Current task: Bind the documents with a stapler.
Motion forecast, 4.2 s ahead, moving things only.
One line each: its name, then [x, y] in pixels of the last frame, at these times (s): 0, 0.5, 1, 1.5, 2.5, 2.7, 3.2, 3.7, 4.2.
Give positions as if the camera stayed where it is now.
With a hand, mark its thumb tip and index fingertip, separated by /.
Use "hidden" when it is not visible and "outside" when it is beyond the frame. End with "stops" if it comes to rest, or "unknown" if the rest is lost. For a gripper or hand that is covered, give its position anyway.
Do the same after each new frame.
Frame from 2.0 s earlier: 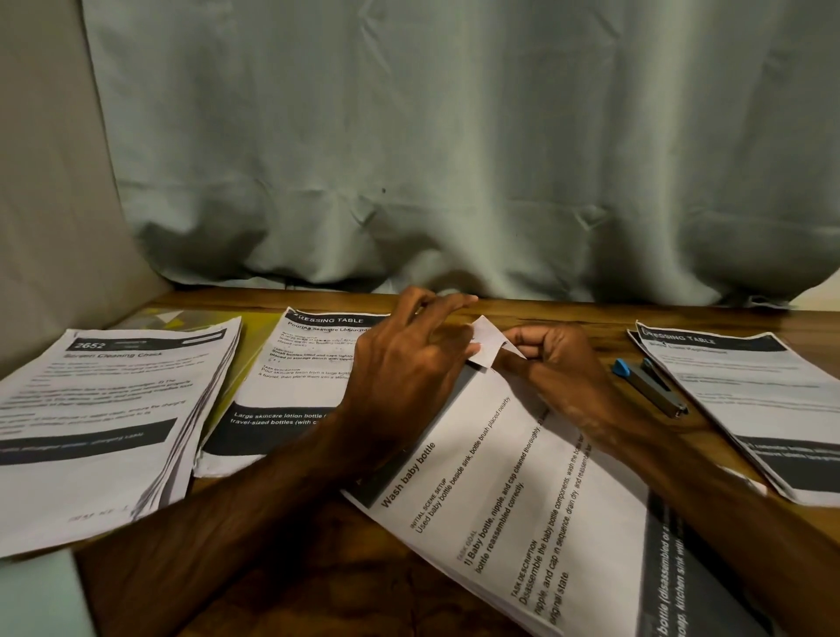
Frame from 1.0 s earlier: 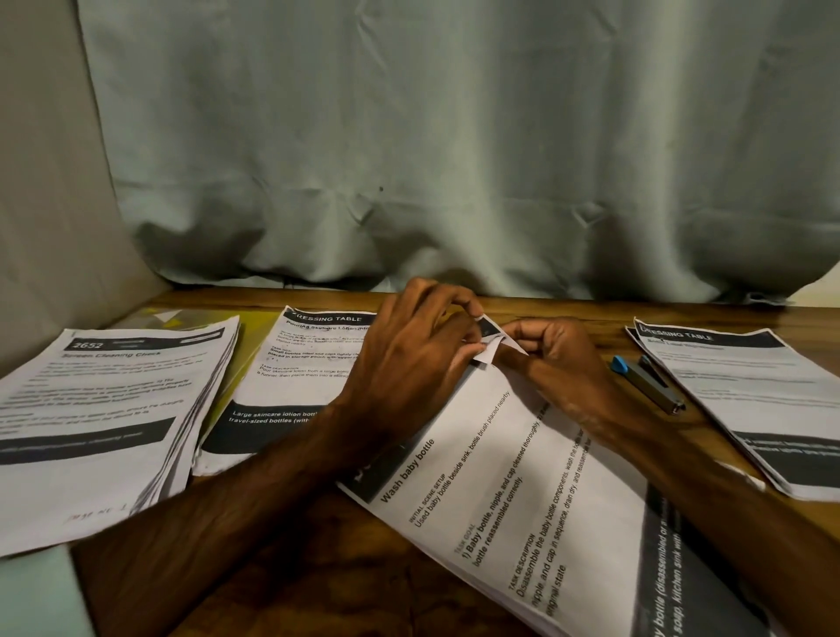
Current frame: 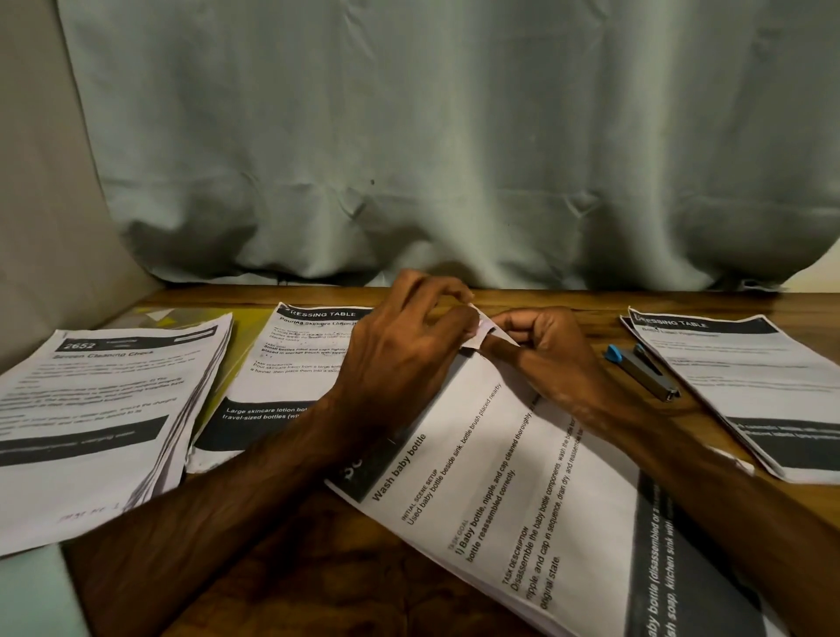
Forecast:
left hand: [462, 321]/[463, 317] [478, 330]/[472, 323] [471, 326]/[465, 298] [481, 327]/[470, 323] [464, 322]/[461, 307] [464, 321]/[462, 318] [453, 323]/[456, 321] [460, 320]/[460, 318] [459, 326]/[467, 314]

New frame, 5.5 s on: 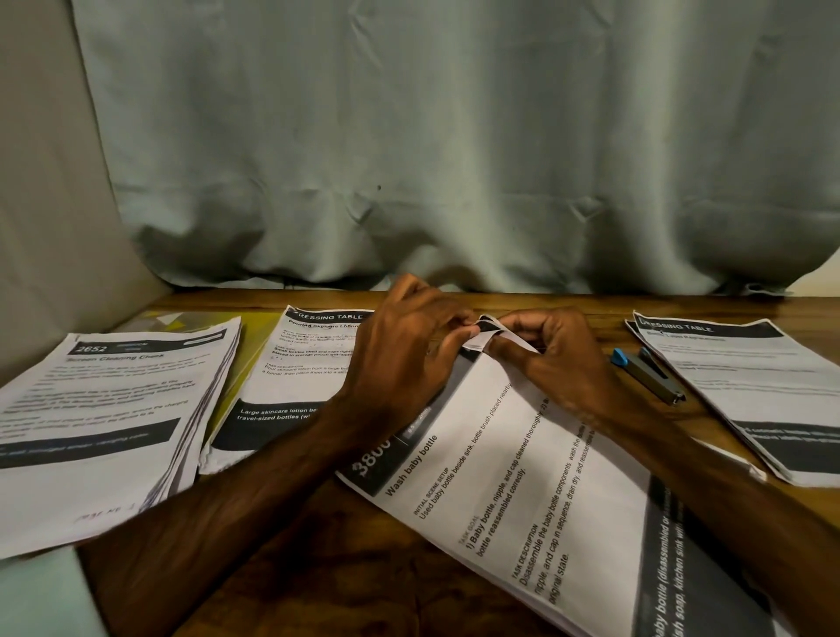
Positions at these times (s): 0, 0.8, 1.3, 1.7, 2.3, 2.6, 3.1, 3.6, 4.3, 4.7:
left hand: [468, 325]/[466, 316] [476, 330]/[480, 322] [486, 329]/[477, 311] [484, 330]/[463, 311] [470, 323]/[468, 315] [474, 321]/[472, 305] [475, 322]/[477, 303] [478, 324]/[478, 315] [493, 354]/[486, 342] [482, 338]/[483, 314]

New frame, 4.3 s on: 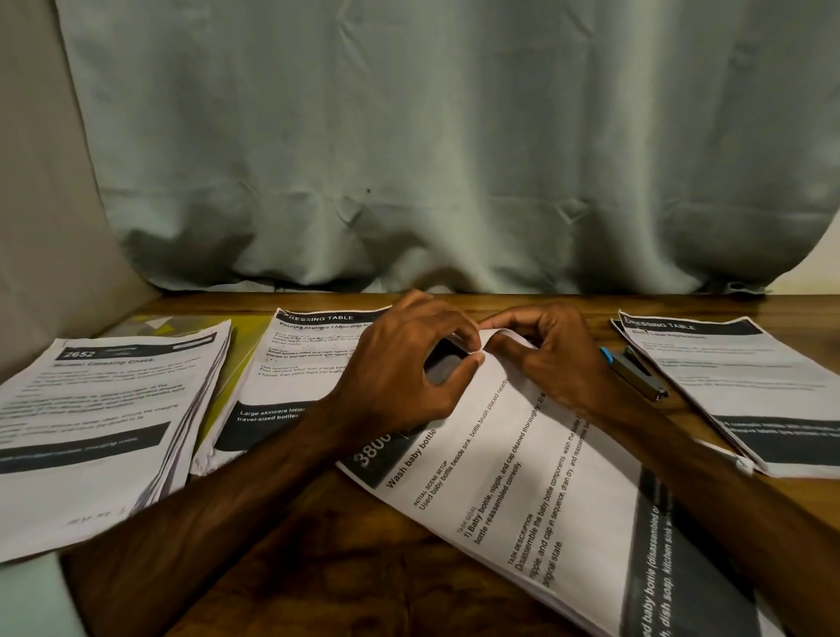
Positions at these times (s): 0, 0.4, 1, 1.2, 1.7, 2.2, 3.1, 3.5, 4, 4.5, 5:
paper stack headed 3800 Kitchen: [550, 493] [549, 493] [546, 486] [546, 443] [527, 403] [555, 300] [623, 312] [601, 311] [601, 452] [597, 477] [576, 475]
left hand: [480, 354]/[472, 342] [468, 338]/[470, 314] [471, 317]/[477, 321] [462, 346]/[458, 344] [456, 330]/[460, 320] [465, 251]/[478, 257] [532, 343]/[528, 347] [484, 345]/[476, 325] [438, 270]/[434, 254] [498, 319]/[493, 296] [477, 317]/[475, 304]
right hand: [485, 337]/[478, 329] [481, 339]/[473, 331] [483, 329]/[475, 318] [520, 298]/[513, 287] [568, 270]/[562, 273] [640, 262]/[644, 248] [697, 319]/[718, 299] [671, 287]/[682, 260] [622, 386]/[613, 367] [606, 421]/[604, 390] [566, 360]/[548, 338]

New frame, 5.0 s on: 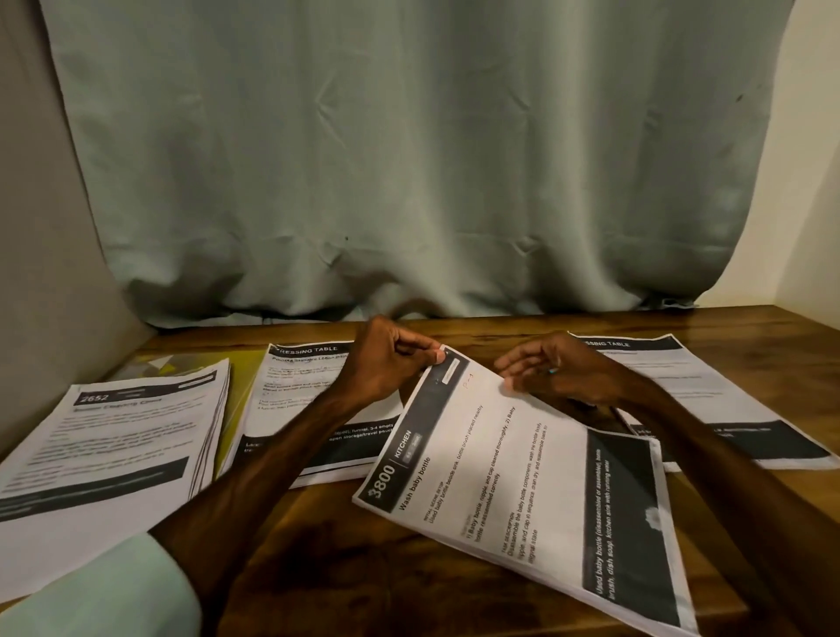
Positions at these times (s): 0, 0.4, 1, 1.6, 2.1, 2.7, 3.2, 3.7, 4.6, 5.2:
small blue and metal stapler: [564, 387] [564, 387] [564, 387] [554, 376] [480, 357] [462, 356] [439, 365] [439, 364] [432, 369] [457, 360]
left hand: [439, 355]/[438, 343] [433, 370]/[432, 364] [433, 375]/[432, 370] [429, 377]/[430, 372] [429, 376]/[430, 371] [429, 370]/[433, 365] [431, 367]/[434, 360] [429, 367]/[433, 360] [426, 367]/[431, 361] [428, 370]/[425, 370]
right hand: [508, 390]/[497, 369] [457, 375]/[451, 369] [463, 371]/[460, 366] [547, 373]/[560, 370] [485, 336]/[471, 354] [465, 383]/[454, 350] [447, 386]/[435, 362] [448, 379]/[437, 361] [444, 384]/[433, 366] [460, 383]/[456, 361]

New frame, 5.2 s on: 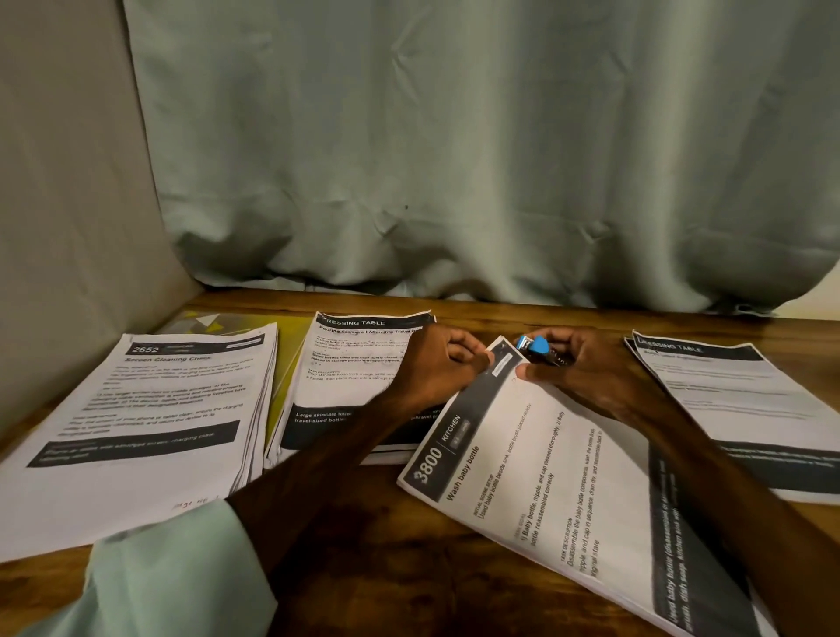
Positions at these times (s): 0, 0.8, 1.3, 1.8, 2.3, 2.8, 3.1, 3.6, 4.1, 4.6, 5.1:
paper stack headed 3800 Kitchen: [577, 479] [559, 479] [626, 378] [572, 392] [536, 360] [591, 381] [717, 338] [746, 409] [768, 408] stops
small blue and metal stapler: [542, 351] [631, 392] [764, 346] [694, 377] [691, 388] [781, 398] outside outside [721, 376] [615, 403] [640, 412]
left hand: [491, 356]/[487, 356] [497, 338]/[493, 342] [505, 357]/[516, 341] [524, 377]/[526, 367] [492, 353]/[492, 340] [547, 354]/[554, 346] [620, 348]/[630, 369] [666, 419]/[666, 421] [624, 407]/[635, 400] [460, 386]/[469, 385] [383, 373]/[356, 356]
right hand: [525, 375]/[521, 350] [582, 414]/[599, 418] [693, 342]/[706, 365] [635, 369]/[638, 391] [635, 391]/[641, 382] [704, 400]/[721, 400] outside outside [695, 366]/[696, 388] [603, 407]/[614, 398] [444, 368]/[466, 397]

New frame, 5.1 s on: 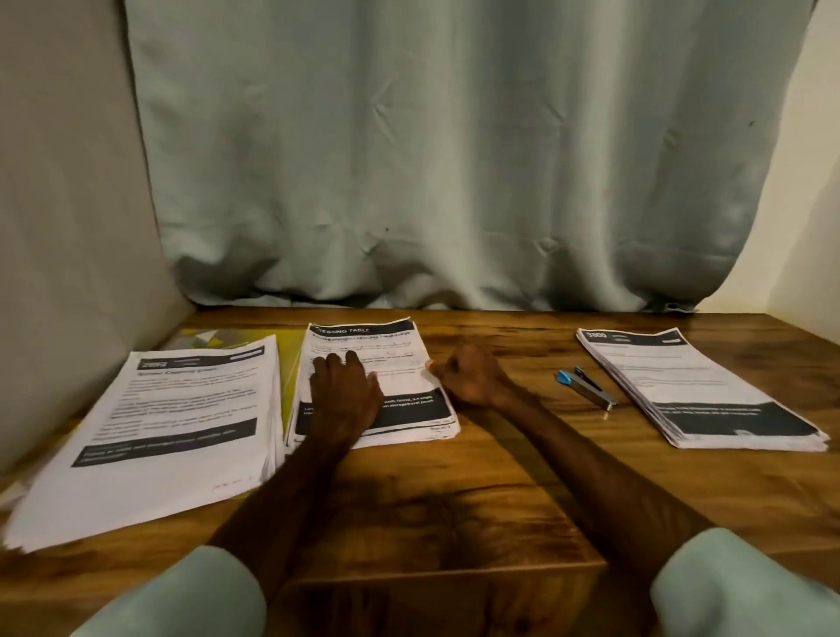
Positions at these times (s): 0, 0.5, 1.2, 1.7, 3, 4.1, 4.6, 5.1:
Dressing Table paper stack with doodles: [371, 378] [369, 378] [398, 342] [503, 242] [502, 317] [496, 317] [543, 412] [497, 453]
left hand: [374, 373]/[349, 360] [373, 374]/[346, 358] [367, 334]/[315, 316] [436, 240]/[442, 240] [437, 190]/[433, 193] [405, 202]/[402, 198] [423, 332]/[424, 340] [414, 354]/[414, 353]
right hand: [429, 365]/[449, 388] [407, 369]/[418, 365] [439, 341]/[436, 332] [552, 270]/[550, 254] [562, 212]/[565, 194] [557, 274]/[554, 259] [502, 314]/[502, 318] [452, 376]/[447, 375]

